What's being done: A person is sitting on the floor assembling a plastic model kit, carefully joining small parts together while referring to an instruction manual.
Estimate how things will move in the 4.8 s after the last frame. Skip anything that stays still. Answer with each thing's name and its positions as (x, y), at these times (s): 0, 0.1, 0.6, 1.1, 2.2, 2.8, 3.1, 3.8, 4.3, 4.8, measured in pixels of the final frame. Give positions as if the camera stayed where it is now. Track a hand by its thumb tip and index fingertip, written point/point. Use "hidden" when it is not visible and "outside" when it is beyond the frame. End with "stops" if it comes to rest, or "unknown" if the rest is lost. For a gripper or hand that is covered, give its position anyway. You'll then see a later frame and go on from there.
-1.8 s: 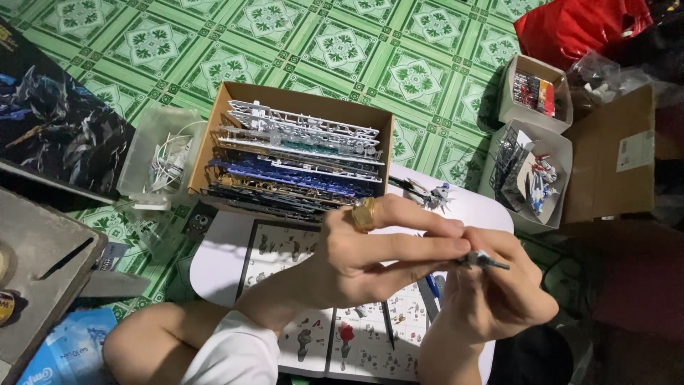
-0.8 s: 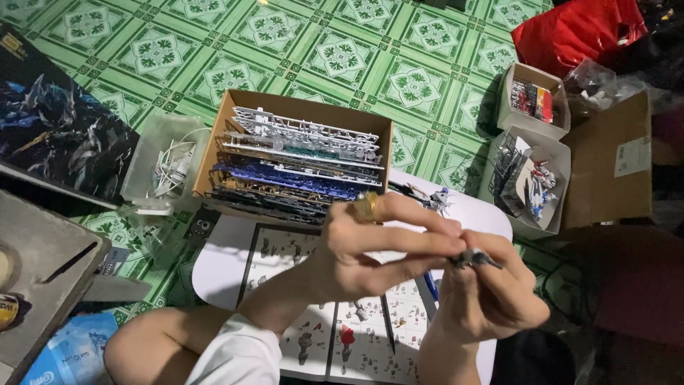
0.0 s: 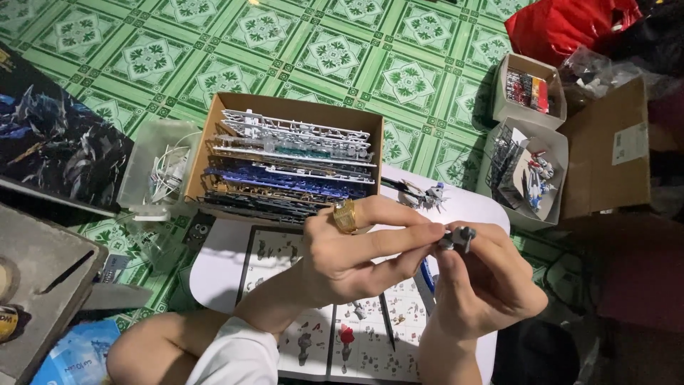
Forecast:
grey and white model limb assembly: (458, 236) (458, 238) (458, 243) (461, 281) (449, 276) (463, 257) (471, 269) (469, 296) (457, 267) (460, 228)
left hand: (426, 246)/(436, 229) (425, 246)/(436, 228) (425, 254)/(427, 232) (405, 277)/(433, 259) (420, 271)/(427, 255) (439, 259)/(440, 238) (427, 266)/(442, 250) (402, 285)/(443, 272) (427, 263)/(438, 242) (428, 245)/(433, 220)
right hand: (444, 248)/(463, 231) (447, 249)/(469, 234) (448, 254)/(460, 239) (454, 271)/(457, 252) (442, 274)/(447, 254) (454, 255)/(463, 238) (453, 262)/(465, 246) (469, 310)/(467, 271) (450, 272)/(463, 253) (454, 246)/(475, 229)

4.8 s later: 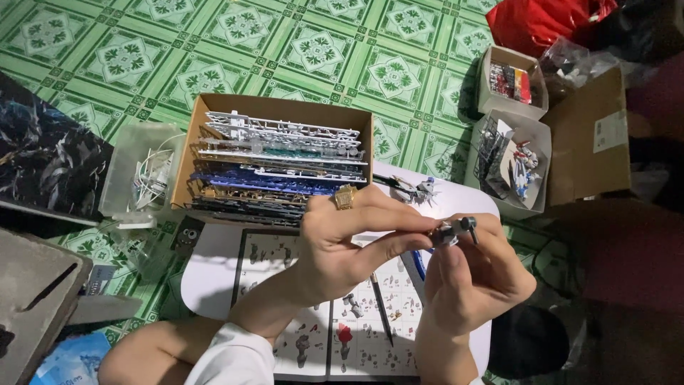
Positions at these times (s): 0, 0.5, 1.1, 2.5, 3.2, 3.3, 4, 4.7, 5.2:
grey and white model limb assembly: (454, 229) (454, 234) (456, 228) (453, 229) (454, 229) (455, 231) (458, 237) (450, 272) (450, 291)
left hand: (424, 248)/(428, 222) (425, 250)/(427, 225) (430, 257)/(430, 232) (430, 255)/(426, 229) (424, 252)/(425, 234) (422, 250)/(424, 231) (421, 249)/(426, 232) (408, 269)/(421, 258) (399, 276)/(427, 270)
right hand: (449, 245)/(469, 227) (453, 251)/(469, 234) (451, 250)/(462, 226) (451, 249)/(466, 226) (450, 250)/(467, 229) (448, 248)/(461, 232) (448, 247)/(469, 244) (434, 274)/(452, 268) (440, 289)/(451, 281)

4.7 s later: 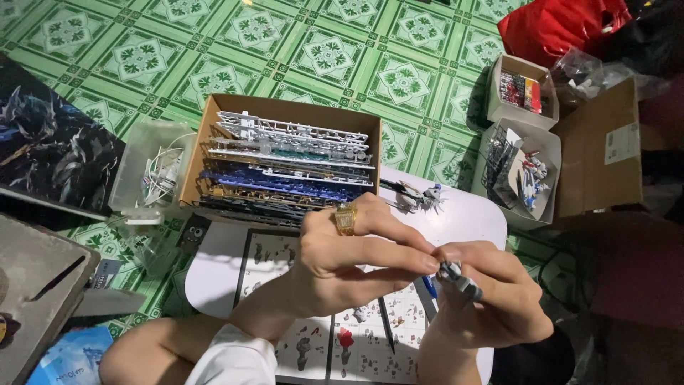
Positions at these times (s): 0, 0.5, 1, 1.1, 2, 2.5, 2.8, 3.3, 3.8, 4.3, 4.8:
grey and white model limb assembly: (460, 279) (459, 298) (458, 287) (457, 287) (471, 240) (464, 244) (461, 246) (456, 249) (463, 234) (462, 212) (459, 205)
small gold and white model part: hidden hidden hidden hidden hidden hidden hidden (388, 221) (426, 239) (431, 218) hidden
left hand: (418, 274)/(431, 264) (409, 281)/(437, 276) (412, 283)/(437, 269) (416, 283)/(434, 268) (421, 257)/(423, 237) (373, 224)/(388, 206) (366, 228)/(371, 206) (377, 226)/(381, 212) (421, 239)/(421, 224) (425, 219)/(427, 207) (426, 218)/(430, 203)
right hand: (443, 280)/(462, 275) (449, 296)/(460, 288) (445, 284)/(460, 284) (445, 285)/(459, 280) (464, 250)/(486, 229) (396, 289)/(403, 288) (362, 316)/(364, 315) (443, 261)/(439, 242) (446, 247)/(485, 228) (441, 220)/(469, 204) (443, 216)/(461, 204)

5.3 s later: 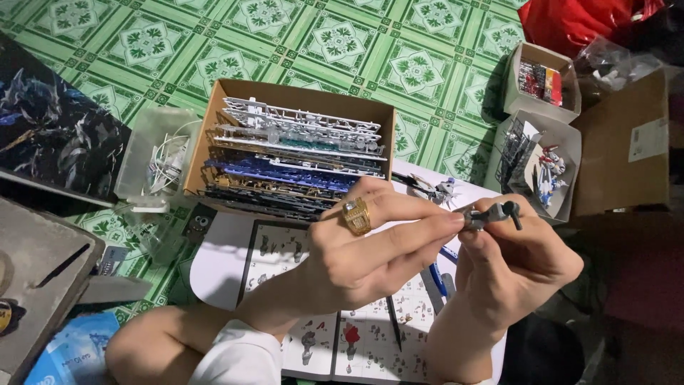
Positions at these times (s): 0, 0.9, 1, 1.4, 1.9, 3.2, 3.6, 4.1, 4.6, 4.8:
grey and white model limb assembly: (491, 215) (496, 207) (499, 212) (488, 225) (482, 258) (473, 284) (471, 268) (472, 221) (480, 220) (473, 221)
left hand: (450, 236)/(456, 214) (451, 244)/(469, 221) (458, 247)/(471, 225) (456, 244)/(458, 226) (444, 258)/(459, 229) (407, 230)/(438, 235) (434, 256)/(453, 254) (444, 238)/(450, 206) (443, 214)/(460, 201) (438, 218)/(451, 209)
right hand: (466, 229)/(486, 224) (482, 225)/(503, 203) (484, 225)/(509, 204) (482, 241)/(491, 218) (475, 256)/(477, 229) (473, 290)/(469, 259) (460, 280)/(469, 247) (463, 228)/(481, 209) (461, 219)/(480, 204) (455, 222)/(479, 207)

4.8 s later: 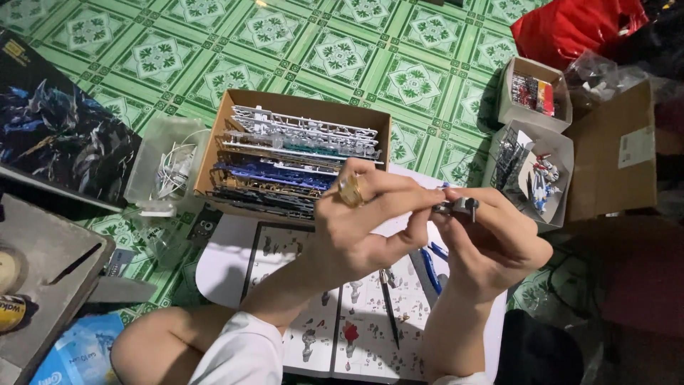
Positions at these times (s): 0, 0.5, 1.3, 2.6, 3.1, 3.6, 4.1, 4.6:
grey and white model limb assembly: (456, 206) (392, 269) hidden hidden hidden hidden hidden hidden
small gold and white model part: hidden (414, 191) (417, 225) (429, 225) (429, 227) (436, 231) stops
black hobby knife: (390, 309) (390, 309) (414, 297) (512, 254) (507, 260) (500, 253) (510, 258) (508, 265)
left hand: (425, 204)/(436, 194) (390, 181)/(404, 177) (399, 236)/(401, 220) (417, 232)/(425, 215) (416, 238)/(424, 217) (416, 244)/(419, 223) (406, 249)/(421, 231) (406, 247)/(427, 231)
right hand: (443, 211)/(463, 196) (394, 276)/(395, 272) (424, 295)/(409, 275) (487, 256)/(484, 233) (486, 262)/(479, 248) (484, 261)/(478, 241) (509, 267)/(496, 247) (503, 268)/(491, 252)

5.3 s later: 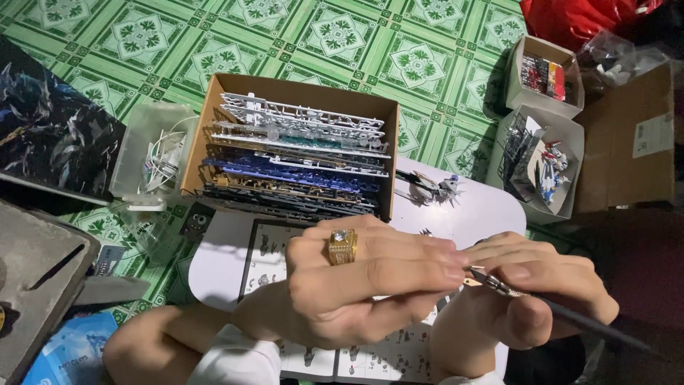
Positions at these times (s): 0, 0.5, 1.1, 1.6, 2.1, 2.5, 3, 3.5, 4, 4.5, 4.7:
left hand: (439, 291)/(457, 271) (431, 301)/(456, 273) (437, 303)/(458, 277) (431, 305)/(458, 275) (432, 304)/(458, 275) (443, 290)/(460, 274) (441, 288)/(460, 269) (444, 282)/(460, 267) (444, 287)/(461, 270) (440, 289)/(460, 269) (437, 292)/(462, 274)
right hand: (538, 300)/(515, 273) (535, 296)/(509, 271) (533, 308)/(513, 281) (532, 303)/(507, 276) (535, 306)/(512, 277) (529, 293)/(504, 266) (528, 292)/(506, 266) (529, 295)/(508, 269) (529, 292)/(511, 269) (528, 290)/(509, 268) (532, 293)/(500, 267)

